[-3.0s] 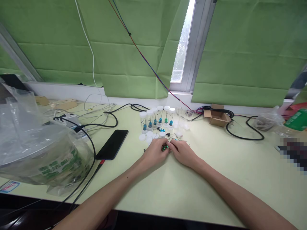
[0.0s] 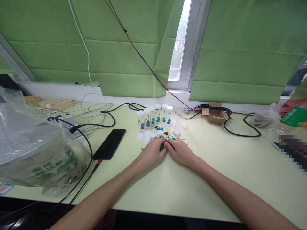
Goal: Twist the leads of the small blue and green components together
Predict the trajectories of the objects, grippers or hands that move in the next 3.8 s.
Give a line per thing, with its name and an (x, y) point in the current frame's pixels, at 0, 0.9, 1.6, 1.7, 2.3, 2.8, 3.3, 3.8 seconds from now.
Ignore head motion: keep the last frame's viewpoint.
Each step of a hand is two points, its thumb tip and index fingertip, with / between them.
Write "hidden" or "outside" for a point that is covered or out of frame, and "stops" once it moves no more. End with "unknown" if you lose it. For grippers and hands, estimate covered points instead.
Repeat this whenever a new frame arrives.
right hand: (167, 143)/(169, 149) (166, 142)/(166, 146) (165, 142)/(166, 146) (166, 143)/(165, 144) (166, 142)/(174, 150) (166, 142)/(167, 146) (166, 140)/(174, 150) (167, 141)/(168, 145)

